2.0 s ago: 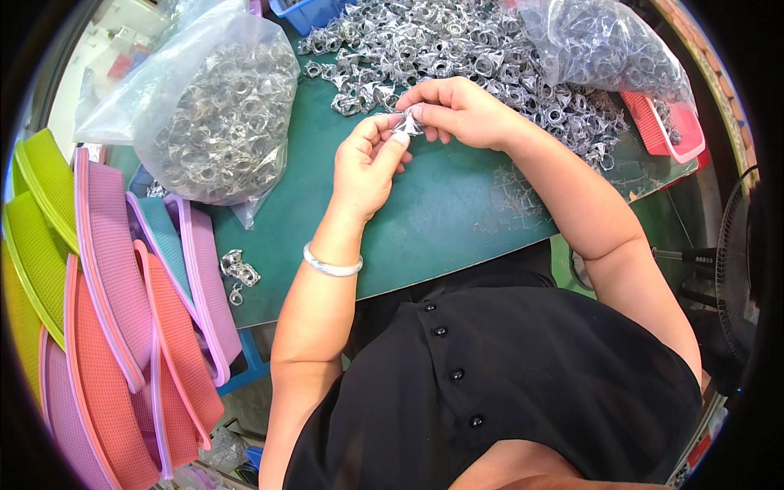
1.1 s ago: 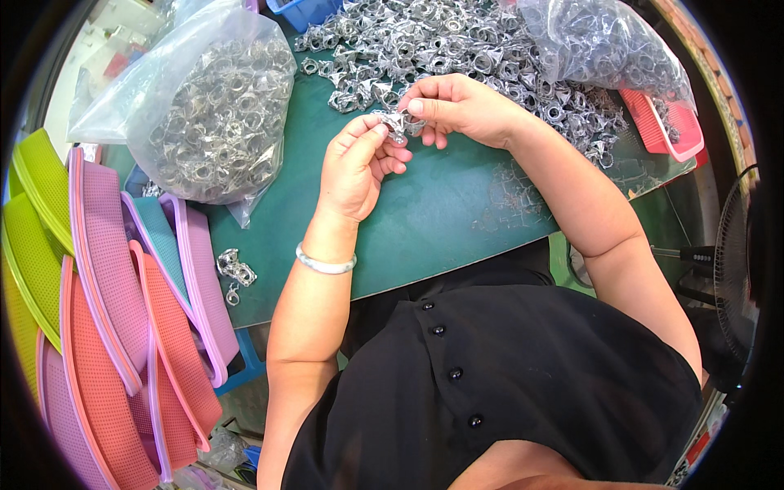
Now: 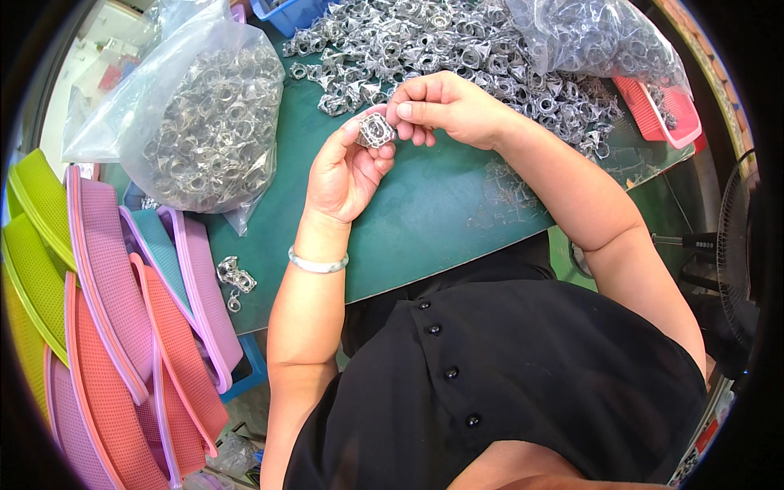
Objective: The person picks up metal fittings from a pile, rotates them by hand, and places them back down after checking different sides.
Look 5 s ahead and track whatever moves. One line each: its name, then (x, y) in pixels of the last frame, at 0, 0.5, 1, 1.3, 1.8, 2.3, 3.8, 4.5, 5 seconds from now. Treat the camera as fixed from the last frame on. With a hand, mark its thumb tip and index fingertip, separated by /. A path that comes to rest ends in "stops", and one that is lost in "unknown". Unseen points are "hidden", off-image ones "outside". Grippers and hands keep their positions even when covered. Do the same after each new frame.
silver metal fitting: hidden hidden hidden hidden hidden hidden (407, 99) (407, 131) (407, 131)
left hand: (351, 120)/(382, 108) (359, 126)/(383, 106) (356, 124)/(378, 106) (361, 123)/(377, 109) (364, 124)/(385, 113) (368, 126)/(394, 125) (387, 136)/(372, 107) (382, 138)/(333, 91) (381, 141)/(338, 91)
right hand: (397, 110)/(391, 123) (397, 149)/(377, 115) (397, 139)/(383, 114) (397, 137)/(381, 107) (400, 125)/(380, 107) (406, 124)/(383, 104) (413, 107)/(391, 95) (421, 140)/(382, 122) (422, 141)/(388, 127)

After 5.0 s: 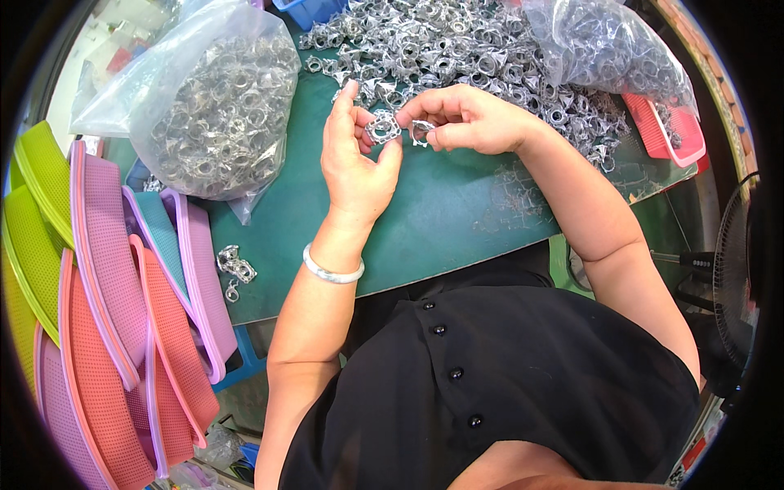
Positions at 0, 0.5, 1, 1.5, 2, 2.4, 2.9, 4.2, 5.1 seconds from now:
silver metal fitting: (382, 127) (338, 26) hidden hidden hidden hidden hidden hidden hidden
silver metal fitting: (420, 132) (425, 159) (413, 100) (405, 122) (396, 121) (393, 118) (393, 118) (394, 121) (372, 136)
left hand: (393, 141)/(354, 88) (332, 5)/(337, 16) (375, 63)/(386, 76) (384, 126)/(394, 119) (383, 133)/(393, 117) (387, 134)/(386, 114) (389, 135)/(387, 112) (394, 134)/(375, 102) (374, 120)/(385, 128)
right hand: (434, 143)/(401, 127) (432, 174)/(411, 160) (417, 122)/(399, 83) (413, 134)/(389, 88) (411, 136)/(384, 87) (413, 137)/(390, 100) (416, 136)/(397, 108) (422, 122)/(399, 94) (410, 125)/(405, 116)

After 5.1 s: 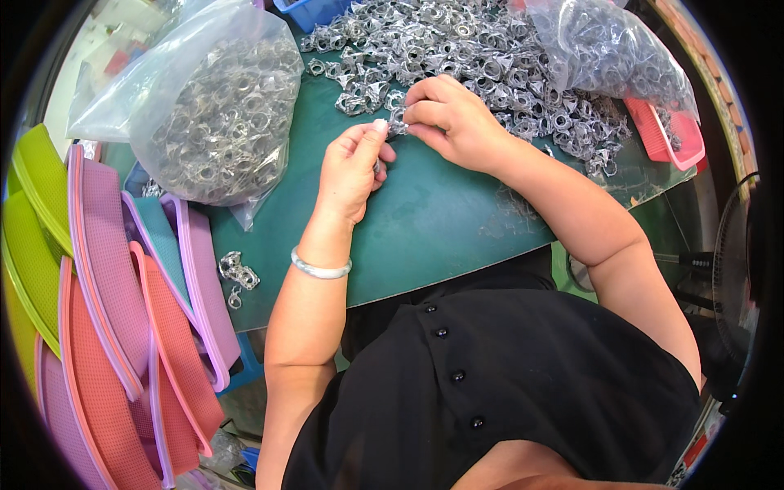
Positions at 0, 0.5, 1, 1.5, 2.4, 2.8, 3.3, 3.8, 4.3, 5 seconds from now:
silver metal fitting: (378, 140) (365, 148) (366, 152) (367, 153) (374, 160) (381, 170) (383, 171) (383, 169) (382, 168) (384, 176)
left hand: (380, 123)/(391, 132) (398, 139)/(385, 110) (400, 140)/(375, 97) (400, 142)/(373, 95) (405, 148)/(402, 139) (387, 132)/(399, 124) (390, 135)/(401, 121) (386, 133)/(401, 119) (381, 131)/(400, 119) (400, 143)/(393, 113)
right hand: (417, 129)/(412, 120) (413, 131)/(407, 108) (414, 133)/(402, 102) (414, 134)/(402, 104) (418, 132)/(395, 103) (420, 128)/(395, 114) (421, 123)/(395, 107) (423, 131)/(394, 107) (420, 137)/(395, 108) (425, 126)/(402, 94)

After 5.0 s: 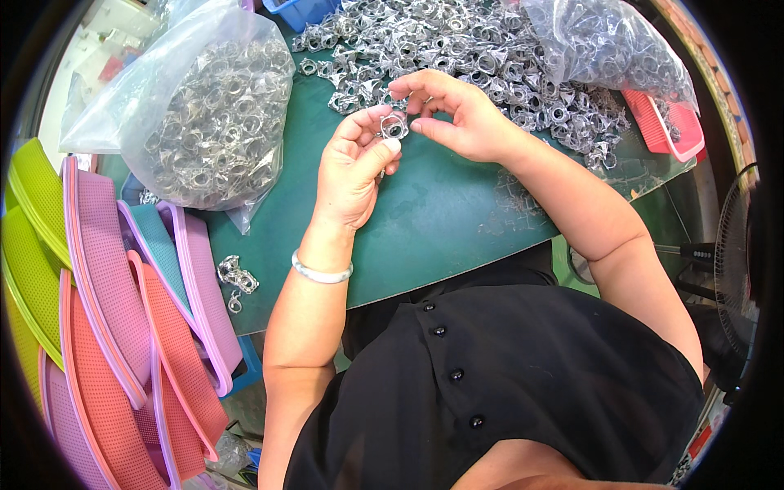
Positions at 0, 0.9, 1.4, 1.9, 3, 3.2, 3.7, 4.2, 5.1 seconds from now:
silver metal fitting: (380, 175) (364, 174) (374, 179) (377, 181) stops
silver metal fitting: (393, 125) (368, 153) hidden hidden hidden (388, 162) stops
left hand: (395, 141)/(387, 111) (365, 128)/(371, 120) (386, 136)/(392, 126) (392, 138)/(395, 130) (393, 135)/(397, 132) (386, 130)/(403, 135) (363, 123)/(408, 138) (362, 125)/(409, 137) (365, 128)/(409, 127)
right hand: (420, 124)/(395, 92) (419, 136)/(399, 112) (413, 122)/(394, 105) (416, 117)/(396, 105) (414, 143)/(385, 104) (411, 144)/(385, 109) (410, 139)/(388, 113) (412, 141)/(389, 115) (415, 132)/(389, 103)

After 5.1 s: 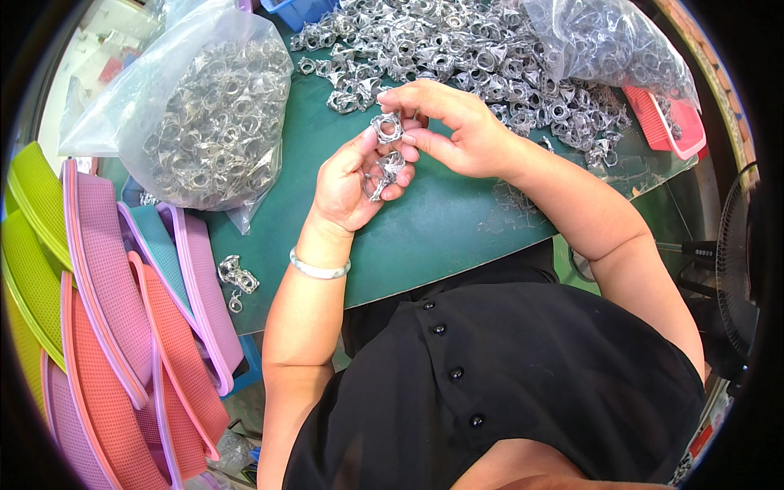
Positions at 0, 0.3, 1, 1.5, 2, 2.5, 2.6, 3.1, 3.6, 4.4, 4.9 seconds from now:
left hand: (364, 127)/(407, 126) (364, 127)/(406, 124) (384, 130)/(397, 135) (390, 135)/(395, 137) (391, 132)/(397, 137) unknown
right hand: (414, 131)/(387, 102) (414, 129)/(386, 101) (412, 125)/(397, 119) (418, 117)/(396, 109) (417, 121)/(392, 111) (414, 121)/(398, 115) (414, 123)/(398, 115) (415, 123)/(392, 106) (414, 120)/(384, 99) stops

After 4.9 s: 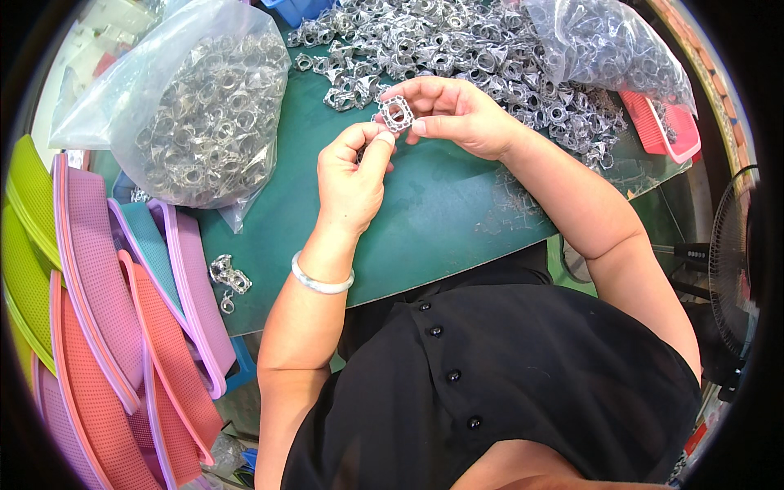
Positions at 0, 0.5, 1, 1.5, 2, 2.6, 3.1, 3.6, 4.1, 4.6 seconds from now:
left hand: (387, 134)/(394, 136) (388, 134)/(395, 140) (387, 133)/(394, 135) (386, 134)/(393, 134) (382, 126)/(393, 135) (390, 134)/(393, 115) (392, 134)/(392, 110) (392, 138)/(391, 107) (392, 137)/(388, 105) (388, 137)/(380, 105)

